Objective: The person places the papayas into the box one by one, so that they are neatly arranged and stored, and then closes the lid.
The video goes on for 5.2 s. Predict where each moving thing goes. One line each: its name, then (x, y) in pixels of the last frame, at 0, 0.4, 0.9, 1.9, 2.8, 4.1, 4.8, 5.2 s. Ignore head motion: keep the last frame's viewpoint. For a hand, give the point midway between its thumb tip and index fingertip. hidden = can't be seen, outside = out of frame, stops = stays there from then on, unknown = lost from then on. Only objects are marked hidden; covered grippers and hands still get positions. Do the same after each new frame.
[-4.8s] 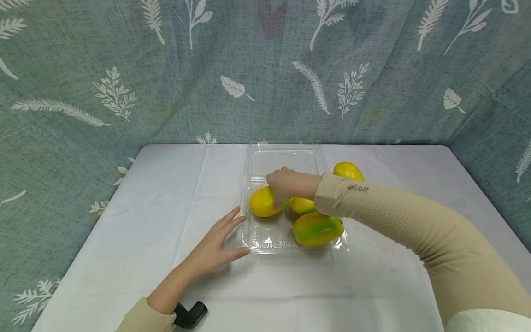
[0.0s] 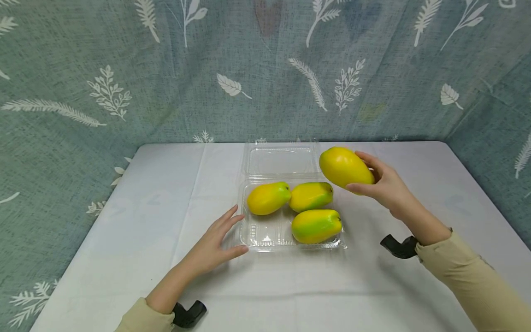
yellow papaya: (347, 169) (328, 184) (301, 204) (274, 225) (267, 229) stops
right hand: (340, 167) (324, 184) (295, 203) (268, 224) (262, 227) (325, 159) (319, 149) (316, 159)

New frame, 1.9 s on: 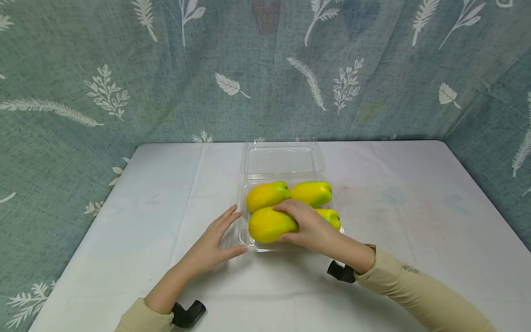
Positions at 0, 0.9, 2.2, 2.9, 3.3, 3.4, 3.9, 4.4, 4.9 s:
right hand: (267, 224) (261, 227) (324, 158) (318, 149) (315, 159) (314, 159) (312, 163) (312, 162) (313, 156)

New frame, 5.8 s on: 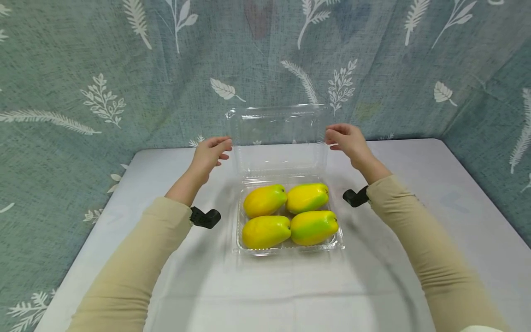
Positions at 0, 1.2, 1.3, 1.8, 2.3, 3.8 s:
clear plastic hinged box lid: (278, 141) (283, 158) (284, 161) (286, 182) (286, 200) hidden
left hand: (221, 140) (215, 156) (215, 161) (215, 187) (221, 218) unknown
right hand: (316, 130) (334, 147) (335, 152) (339, 182) (335, 212) unknown

